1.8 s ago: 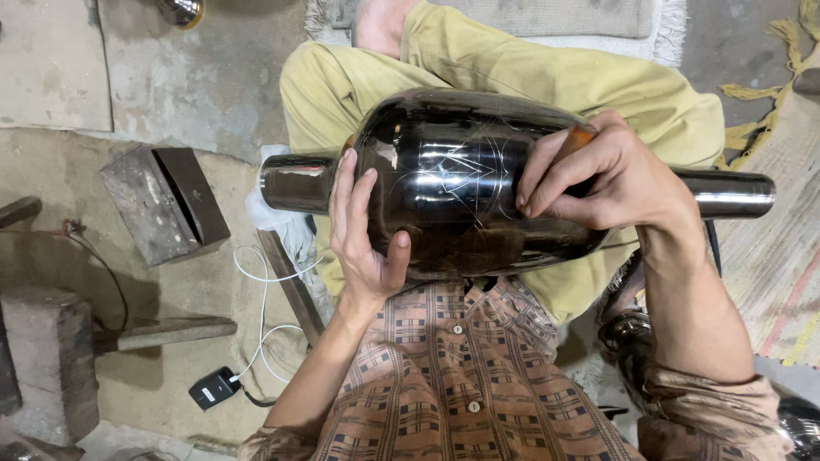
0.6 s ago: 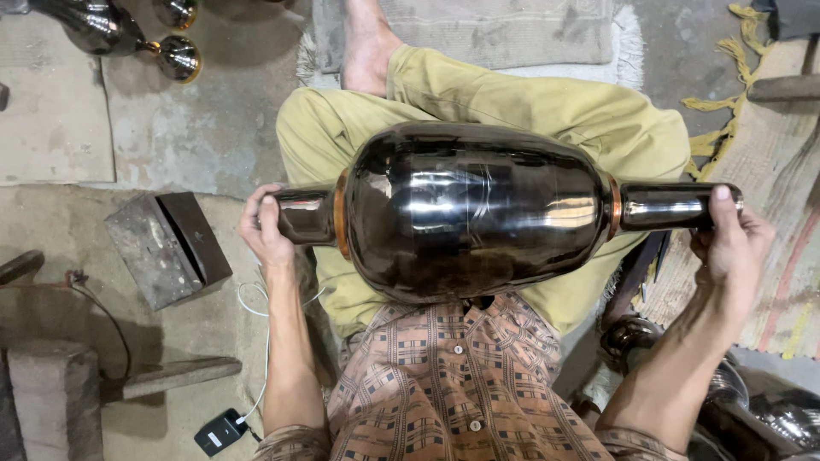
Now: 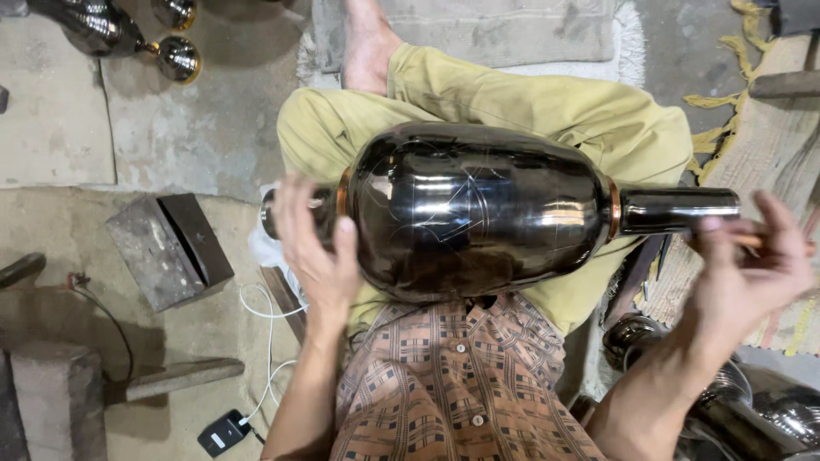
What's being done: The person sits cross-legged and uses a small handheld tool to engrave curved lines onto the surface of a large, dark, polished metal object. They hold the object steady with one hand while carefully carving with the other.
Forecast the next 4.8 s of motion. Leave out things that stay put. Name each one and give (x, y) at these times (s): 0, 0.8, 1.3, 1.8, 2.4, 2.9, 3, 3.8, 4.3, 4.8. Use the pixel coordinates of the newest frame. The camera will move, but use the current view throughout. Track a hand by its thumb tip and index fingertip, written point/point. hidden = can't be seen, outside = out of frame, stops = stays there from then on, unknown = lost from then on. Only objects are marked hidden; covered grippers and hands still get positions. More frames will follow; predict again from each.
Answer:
large dark polished metal vase: (478, 211) (480, 204) (481, 202) (479, 200) (476, 199) stops
small engraving tool with orange handle: (750, 241) (589, 200) (586, 202) (581, 206) (577, 201) (575, 199) (574, 199) (567, 196) stops
left hand: (343, 216)/(307, 178) (430, 238)/(398, 191) (429, 239)/(397, 191) (426, 239)/(398, 188) (425, 237)/(397, 186) (426, 235)/(398, 186) (425, 235)/(398, 185) (422, 232)/(397, 183) stops
right hand: (710, 232)/(749, 211) (532, 182)/(546, 174) (532, 185)/(540, 178) (527, 189)/(534, 181) (519, 187)/(528, 182) (517, 188)/(525, 182) (517, 189)/(523, 183) (513, 191)/(517, 182) (510, 193)/(512, 186) (508, 195)/(510, 188)

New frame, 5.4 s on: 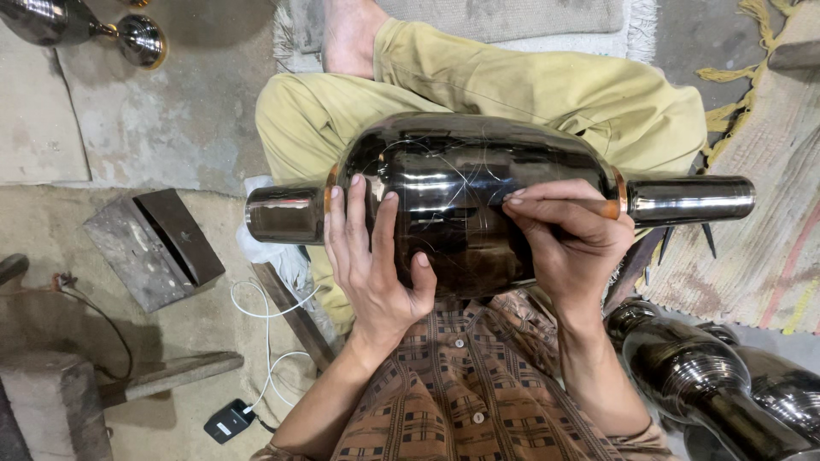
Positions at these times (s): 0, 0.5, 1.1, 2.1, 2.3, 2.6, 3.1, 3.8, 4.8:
small engraving tool with orange handle: (574, 205) (571, 204) (570, 204) (568, 199) (567, 199) (567, 196) (566, 194) (570, 189) (746, 233)
left hand: (417, 247)/(390, 192) (416, 246)/(387, 191) (413, 247)/(385, 194) (411, 244)/(384, 192) (411, 244)/(384, 192) (411, 244)/(383, 192) (411, 243)/(384, 192) (412, 242)/(382, 189) (271, 197)/(266, 189)
right hand: (510, 206)/(515, 201) (508, 208)/(512, 203) (508, 215)/(507, 213) (507, 216)/(509, 213) (506, 217)/(509, 213) (507, 215)/(509, 211) (511, 218)/(511, 214) (517, 213)/(518, 209) (749, 185)/(712, 206)

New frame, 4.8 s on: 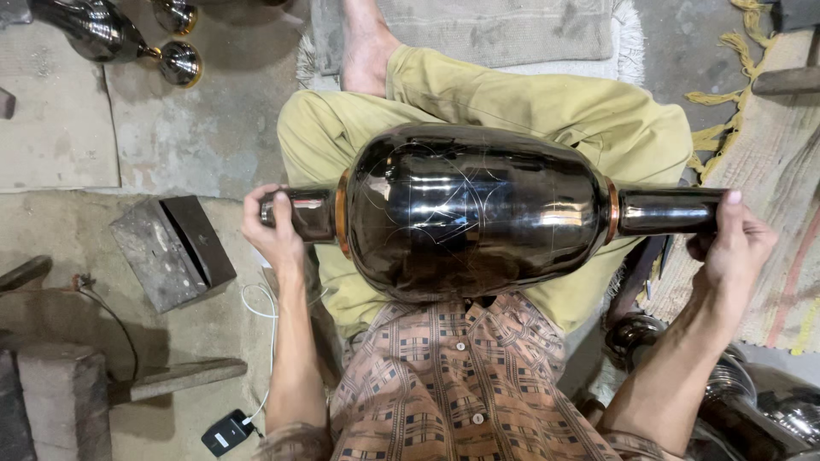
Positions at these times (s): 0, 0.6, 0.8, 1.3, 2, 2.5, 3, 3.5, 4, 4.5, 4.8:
large dark polished metal vase: (477, 211) (478, 208) (478, 204) (475, 199) (469, 196) (468, 195) (464, 194) (463, 193) (459, 194) stops
small engraving tool with orange handle: (733, 234) (746, 244) (751, 245) (573, 207) (561, 203) (560, 201) (556, 201) (554, 196) (549, 196) (545, 192) (545, 187)
left hand: (281, 195)/(276, 188) (330, 195)/(300, 172) (377, 231)/(349, 186) (427, 235)/(392, 189) (426, 236)/(390, 188) (425, 234)/(390, 185) (424, 231)/(390, 183) (421, 229)/(389, 181) stops
right hand: (733, 187)/(700, 209) (718, 220)/(728, 218) (677, 224)/(709, 206) (515, 195)/(530, 179) (505, 190)/(513, 182) (502, 189)/(510, 183) (499, 192)/(505, 186) (497, 193)/(501, 185) (493, 194)/(496, 189) stops

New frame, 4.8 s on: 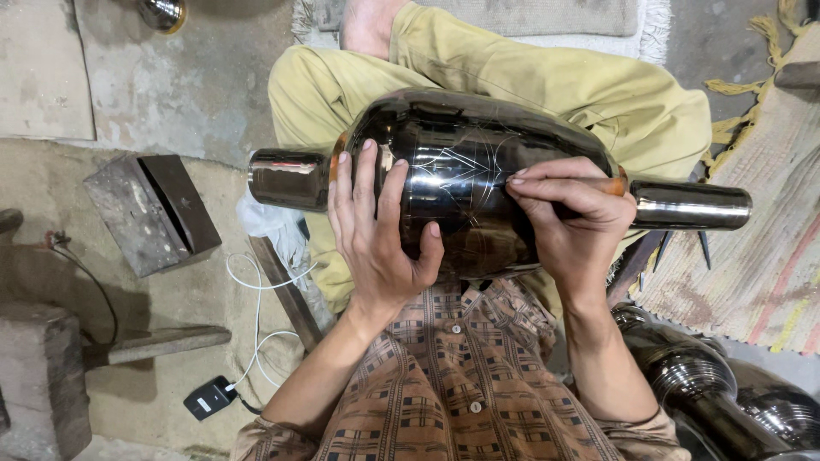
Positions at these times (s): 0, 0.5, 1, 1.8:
small engraving tool with orange handle: (577, 184) (573, 183) (568, 177) (566, 168)

